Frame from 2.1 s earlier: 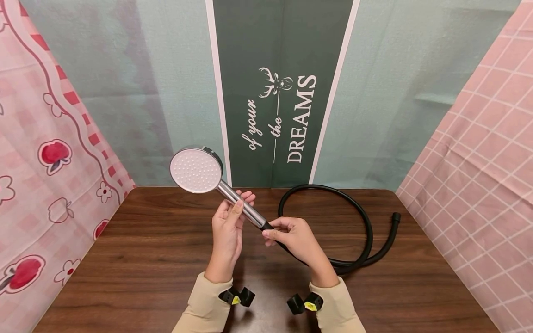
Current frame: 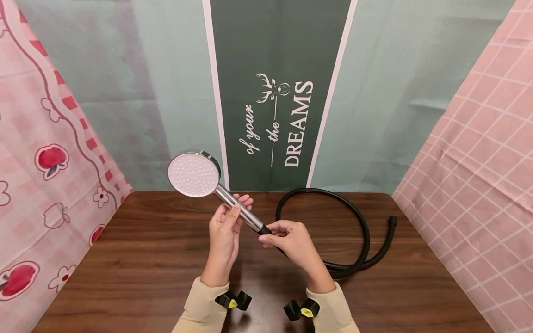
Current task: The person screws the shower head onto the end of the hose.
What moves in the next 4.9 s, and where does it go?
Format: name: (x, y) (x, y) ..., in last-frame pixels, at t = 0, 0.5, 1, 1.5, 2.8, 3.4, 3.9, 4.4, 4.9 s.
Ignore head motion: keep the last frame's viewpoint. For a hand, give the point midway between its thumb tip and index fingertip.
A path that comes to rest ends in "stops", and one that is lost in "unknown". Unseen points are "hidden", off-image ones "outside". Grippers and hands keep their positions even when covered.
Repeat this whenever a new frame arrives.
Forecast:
chrome shower head: (211, 186) (211, 186) (212, 186) (211, 186) (206, 184) (204, 182) (204, 185) (206, 191) (208, 198)
left hand: (242, 201) (242, 201) (242, 201) (243, 201) (235, 197) (231, 194) (229, 195) (229, 200) (230, 206)
right hand: (265, 238) (264, 237) (265, 237) (266, 237) (256, 228) (249, 224) (247, 223) (245, 225) (245, 229)

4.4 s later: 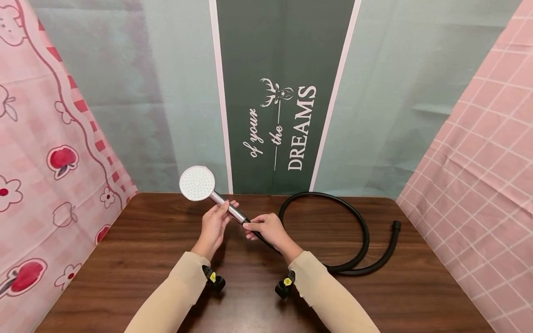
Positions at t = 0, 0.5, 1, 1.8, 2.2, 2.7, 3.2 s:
chrome shower head: (210, 192) (212, 199) (213, 203) (213, 208) stops
left hand: (232, 202) (233, 208) (233, 212) (233, 215) (233, 216) (233, 216) (233, 225)

